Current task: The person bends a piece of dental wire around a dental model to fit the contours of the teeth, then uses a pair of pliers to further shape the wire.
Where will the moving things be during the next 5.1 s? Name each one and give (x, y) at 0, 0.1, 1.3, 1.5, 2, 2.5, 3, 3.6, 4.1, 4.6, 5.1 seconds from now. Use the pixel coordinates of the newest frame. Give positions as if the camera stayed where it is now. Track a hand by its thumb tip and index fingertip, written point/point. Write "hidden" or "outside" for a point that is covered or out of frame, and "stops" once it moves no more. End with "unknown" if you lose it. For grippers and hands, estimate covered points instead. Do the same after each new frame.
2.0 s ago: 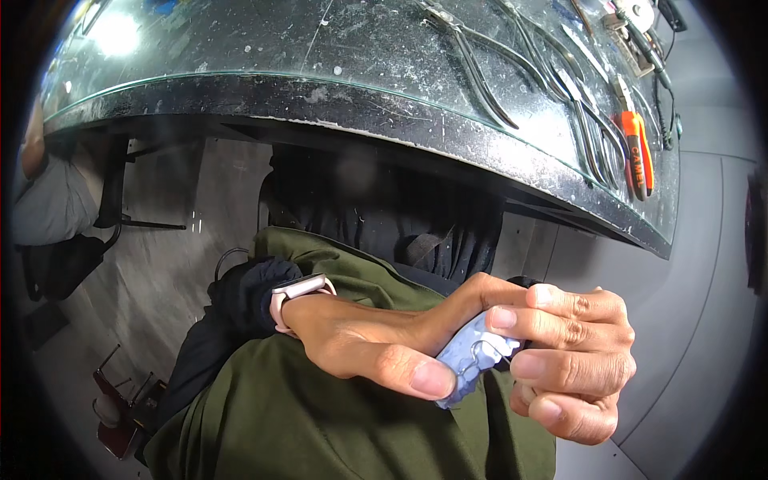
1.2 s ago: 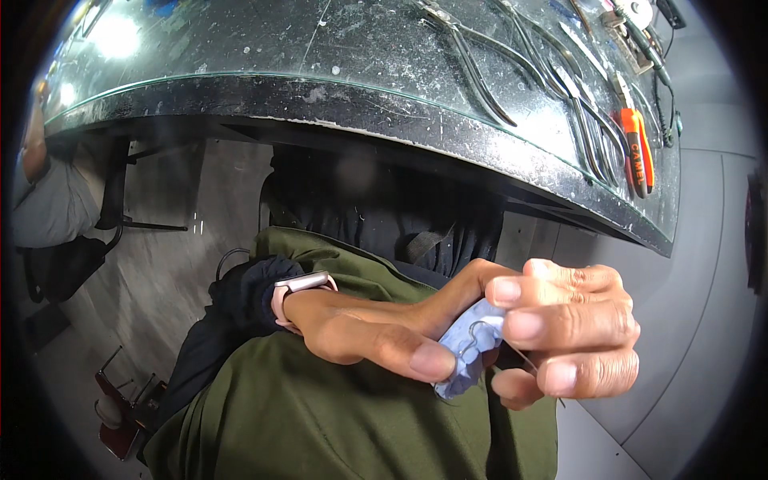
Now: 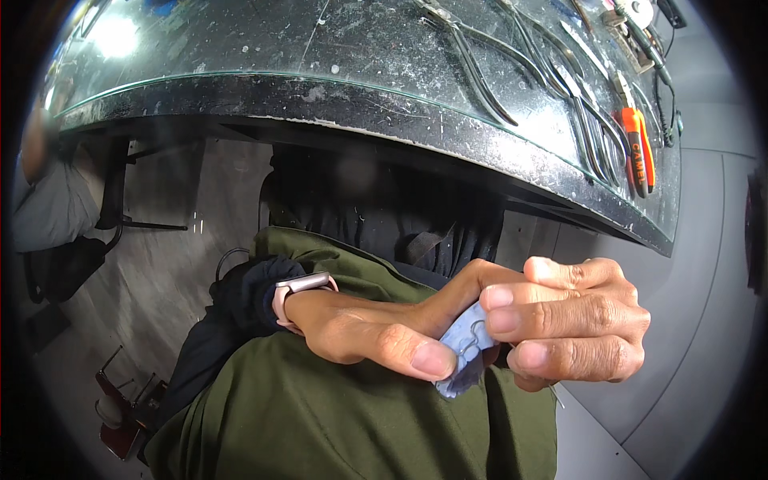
light blue dental model: (466, 348) (461, 339) (467, 308) (469, 309) (476, 362) (464, 378) (471, 378) (469, 375) (454, 363) (455, 358) (464, 264)
bent dental wire: (475, 328) (469, 321) (462, 299) (464, 302) (487, 366) (478, 390) (479, 380) (476, 370) (458, 369) (460, 342) (473, 240)
left hand: (368, 338)/(486, 314) (361, 347)/(466, 326) (438, 310)/(513, 221) (448, 340)/(521, 218) (394, 408)/(535, 322) (388, 422)/(519, 329) (396, 423)/(518, 327) (393, 419)/(518, 324) (392, 396)/(496, 320) (381, 350)/(471, 327) (467, 313)/(480, 196)
right hand: (488, 394)/(554, 346) (479, 390)/(539, 335) (420, 353)/(599, 176) (427, 357)/(601, 178) (520, 400)/(579, 412) (491, 409)/(518, 433) (495, 388)/(523, 416) (486, 397)/(522, 401) (467, 392)/(511, 366) (471, 332)/(535, 315) (494, 258)/(575, 203)

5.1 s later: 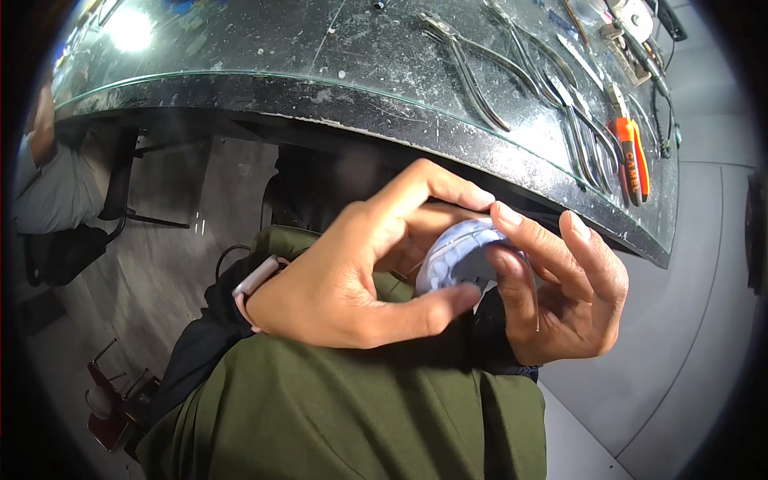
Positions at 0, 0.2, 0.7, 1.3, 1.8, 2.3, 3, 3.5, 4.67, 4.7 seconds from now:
light blue dental model: (462, 256) (445, 237) (444, 249) (454, 252) (472, 260) (477, 265) stops
bent dental wire: (472, 234) (445, 200) (518, 280) (511, 277) (505, 269) (509, 273) (509, 277) (510, 275) (513, 312) (513, 312)
left hand: (463, 304)/(480, 196) (447, 234)/(440, 159) (422, 236)/(446, 194) (435, 247)/(443, 221) (427, 279)/(432, 237) (440, 292)/(433, 237) (443, 272)/(439, 234) (443, 281)/(440, 237) (432, 300)/(449, 253) (432, 298)/(451, 254)
right hand: (490, 253)/(566, 200) (498, 237)/(567, 194) (493, 247)/(591, 209) (474, 276)/(620, 236) (468, 284)/(532, 281) (466, 320)/(528, 305) (447, 295)/(582, 278) (449, 316)/(610, 286) (457, 303)/(660, 305) (461, 293)/(659, 309)

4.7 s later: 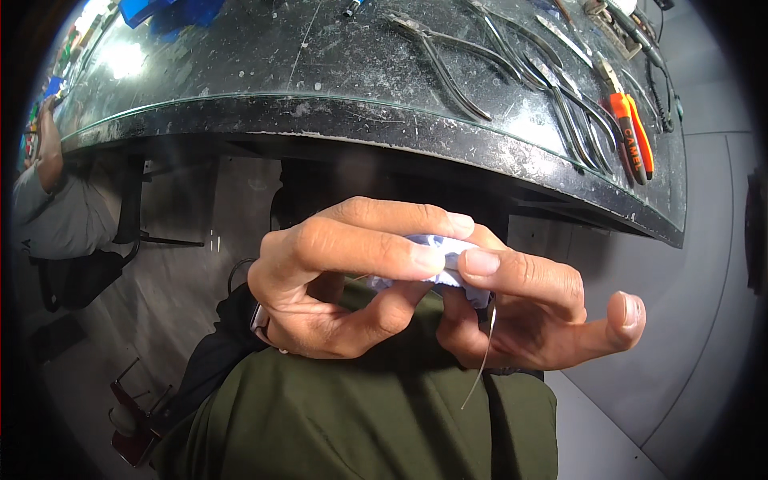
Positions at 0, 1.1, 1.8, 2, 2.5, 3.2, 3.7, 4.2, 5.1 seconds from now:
light blue dental model: (446, 264) (448, 263) (447, 262) (451, 292) (430, 363) (440, 301) (427, 278) (429, 271) (425, 268)
bent dental wire: (492, 310) (482, 267) (486, 258) (497, 299) (461, 388) (479, 295) (467, 274) (471, 265) (492, 275)
left hand: (408, 298)/(418, 254) (413, 302)/(419, 253) (417, 286)/(418, 236) (420, 323)/(414, 280) (434, 374)/(402, 379) (420, 329)/(404, 293) (405, 291)/(390, 253) (414, 281)/(412, 243) (416, 264)/(418, 228)
right hand: (445, 292)/(662, 296) (417, 306)/(606, 338) (450, 277)/(655, 321) (458, 313)/(644, 368) (461, 360)/(610, 382) (424, 302)/(633, 350) (416, 282)/(546, 240) (426, 270)/(502, 226) (447, 268)/(661, 270)

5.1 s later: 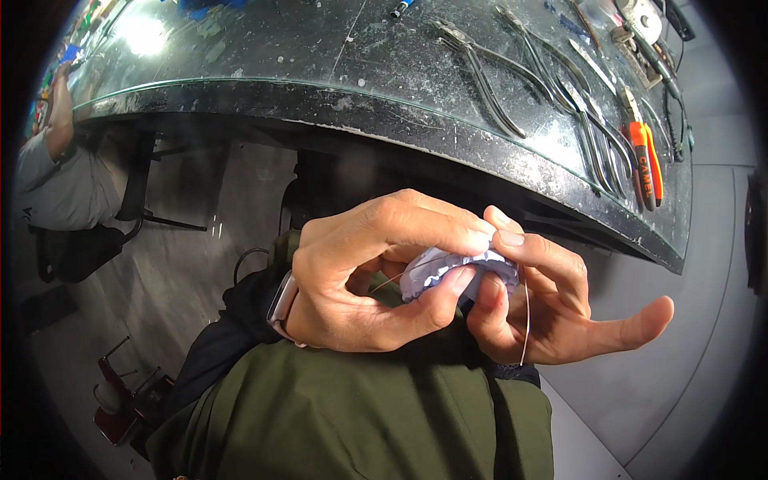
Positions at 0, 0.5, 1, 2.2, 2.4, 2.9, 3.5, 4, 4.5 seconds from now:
light blue dental model: (458, 271) (437, 156) (389, 22) stops
bent dental wire: (524, 282) hidden hidden (389, 88) (410, 93) (475, 239) (396, 135) (423, 169) (439, 222)
dark-handled pliers: (610, 154) (610, 154) (610, 154) (610, 154) (610, 154) (610, 154) (606, 145) (638, 109) (644, 188)
left hand: (450, 267)/(462, 231) (444, 139)/(438, 90) (390, 20)/outside (381, 86)/(344, 103) (372, 71)/(332, 81) (415, 230)/(427, 200) (312, 158)/(312, 135) (345, 193)/(348, 171) (370, 217)/(366, 199)
right hand: (483, 272)/(668, 289) (505, 137)/(569, 90) (557, 12)/outside (493, 123)/(560, 86) (450, 109)/(477, 95) (481, 219)/(494, 219) (594, 144)/(612, 150) (644, 122)/(651, 128) (657, 214)/(632, 224)

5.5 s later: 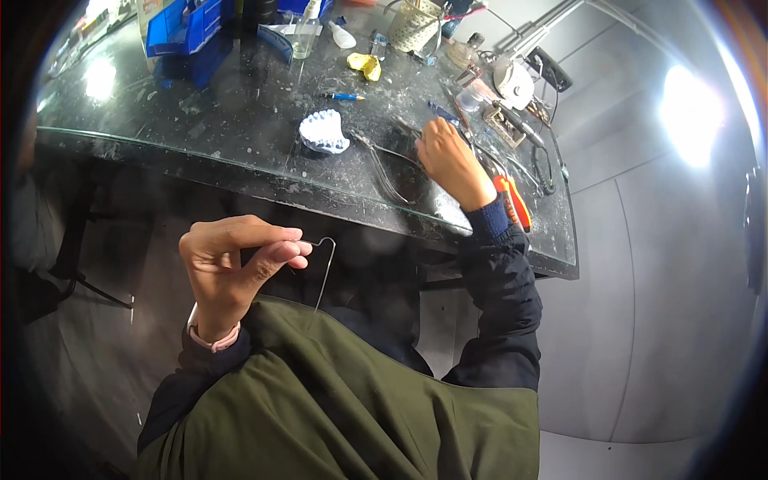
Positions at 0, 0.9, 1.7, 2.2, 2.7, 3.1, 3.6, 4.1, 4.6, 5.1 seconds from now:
bent dental wire: (329, 240) (325, 236) (385, 270) (398, 284) (398, 290) (399, 290) (398, 297) (394, 293) stops
short steel pliers: (462, 189) (462, 189) (448, 275) (421, 292) (420, 293) (421, 289) (417, 295) (415, 293) (414, 287) (416, 287)
left hand: (297, 247)/(295, 233) (306, 232)/(306, 225) (351, 265)/(341, 256) (356, 283)/(353, 270) (349, 282)/(352, 273) (353, 286)/(354, 274) (353, 289)/(358, 277) (352, 286)/(353, 271) (349, 283)/(352, 273) (347, 285)/(355, 279)
right hand: (421, 140)/(434, 142) (492, 199)/(508, 196) (453, 287)/(454, 278) (417, 297)/(425, 286) (415, 302)/(430, 292) (417, 296)/(432, 287) (414, 298)/(425, 292) (412, 299)/(422, 290) (413, 296)/(429, 289) (414, 293)/(429, 285)

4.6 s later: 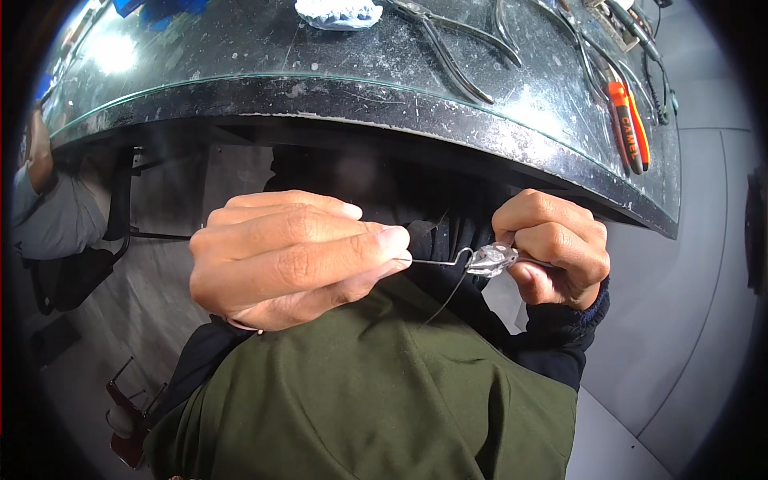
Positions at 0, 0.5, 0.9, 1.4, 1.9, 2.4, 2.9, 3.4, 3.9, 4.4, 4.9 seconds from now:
light blue dental model: (338, 12) (338, 12) (338, 12) (338, 12) (338, 12) (338, 12) (347, 10) (442, 264) (435, 279) (442, 289) (434, 290)
bent dental wire: (464, 251) (466, 253) (464, 273) (466, 265) (456, 230) (431, 157) (499, 160) (451, 260) (439, 258) (434, 274) (426, 277)
short steel pliers: (498, 258) (500, 258) (497, 266) (502, 262) (566, 151) (576, 75) stops
left hand: (379, 250)/(385, 232) (375, 253)/(389, 244) (379, 266)/(385, 240) (387, 263)/(393, 241) (381, 228)/(386, 217) (382, 183)/(377, 176) (377, 31)/outside (435, 373)/(477, 183) (369, 350)/(490, 197) (395, 321)/(491, 220) (376, 322)/(496, 225)
right hand: (494, 261)/(520, 252) (496, 254)/(522, 245) (496, 265)/(507, 251) (498, 264)/(517, 256) (567, 164)/(581, 160) (437, 225)/(446, 229) (515, 192)/(551, 207) (493, 324)/(517, 319) (465, 316)/(495, 305) (457, 323)/(483, 326) (447, 325)/(481, 322)

